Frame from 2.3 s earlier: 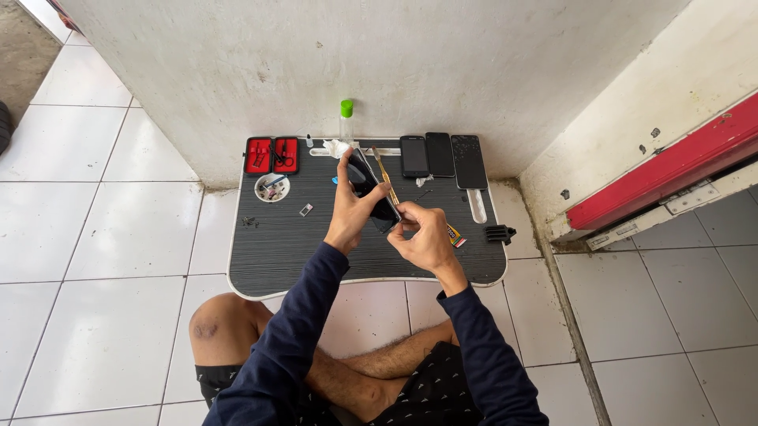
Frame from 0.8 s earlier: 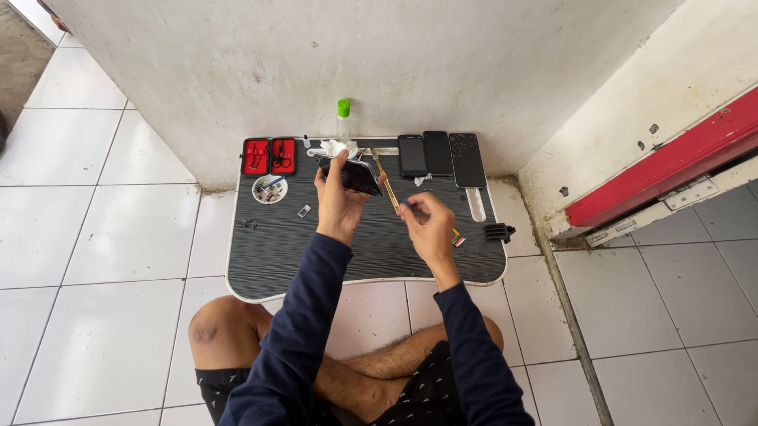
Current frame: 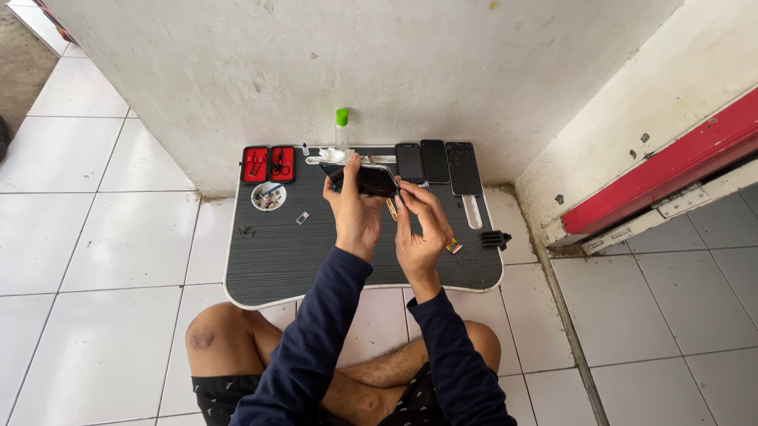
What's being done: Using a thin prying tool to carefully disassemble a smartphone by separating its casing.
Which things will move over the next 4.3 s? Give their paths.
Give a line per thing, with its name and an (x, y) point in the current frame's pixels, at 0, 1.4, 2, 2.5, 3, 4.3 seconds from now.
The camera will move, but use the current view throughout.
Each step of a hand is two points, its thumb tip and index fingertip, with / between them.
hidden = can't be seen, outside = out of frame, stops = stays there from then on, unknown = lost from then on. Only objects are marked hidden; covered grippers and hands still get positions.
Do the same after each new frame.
smartphone with silver back: (360, 180) (364, 194) stops
thin blue prying pick: (397, 187) (408, 193) (411, 196) (415, 209) (413, 204) (412, 201)
left hand: (357, 152)/(333, 173) (372, 169)/(330, 186) (376, 175)/(324, 189) (378, 177)/(333, 188) (377, 177)/(330, 189) (374, 182)/(324, 188)
right hand: (399, 195)/(398, 192) (406, 198)/(406, 193) (410, 199)/(409, 196) (416, 212)/(414, 207) (414, 209)/(412, 205) (414, 205)/(412, 193)

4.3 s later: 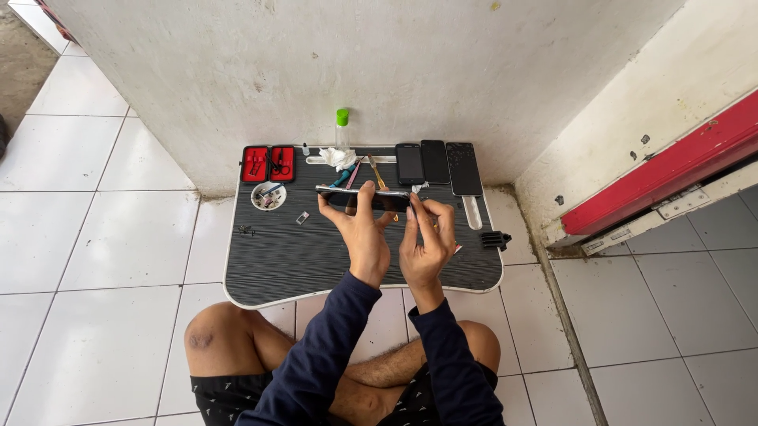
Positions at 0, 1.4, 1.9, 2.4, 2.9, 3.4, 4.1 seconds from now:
left hand: (373, 183)/(323, 189) (373, 186)/(322, 173) (375, 184)/(330, 171) (379, 182)/(322, 174) (379, 185)/(326, 182) (385, 190)/(326, 171) (383, 195)/(332, 164)
right hand: (413, 206)/(411, 195) (407, 210)/(406, 212) (403, 215)/(402, 211) (417, 217)/(419, 212) (416, 213)/(413, 215) (408, 216)/(405, 218) (404, 217)/(399, 218)

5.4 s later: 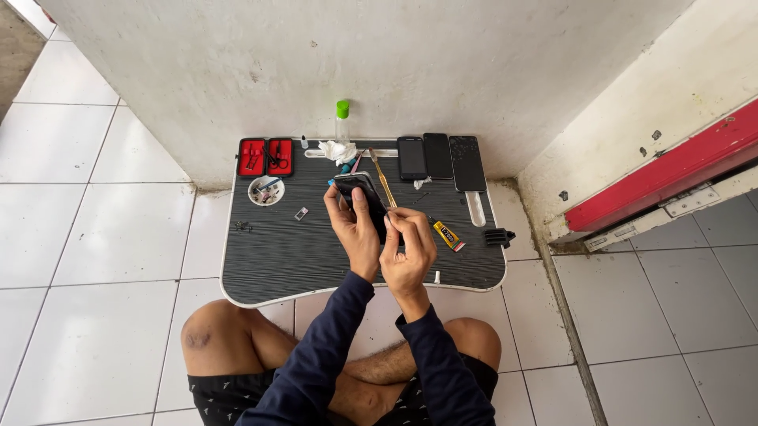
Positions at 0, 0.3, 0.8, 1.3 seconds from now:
smartphone with silver back: (367, 204) (372, 207) (358, 211) (359, 219)
thin blue prying pick: (387, 213) (389, 210) (394, 208) (406, 222)
left hand: (353, 193)/(345, 182) (359, 198)/(351, 185) (337, 183)/(362, 175) (335, 192)/(372, 185)
right hand: (389, 215)/(386, 217) (389, 211)/(387, 216) (394, 209)/(391, 205) (401, 225)/(408, 216)

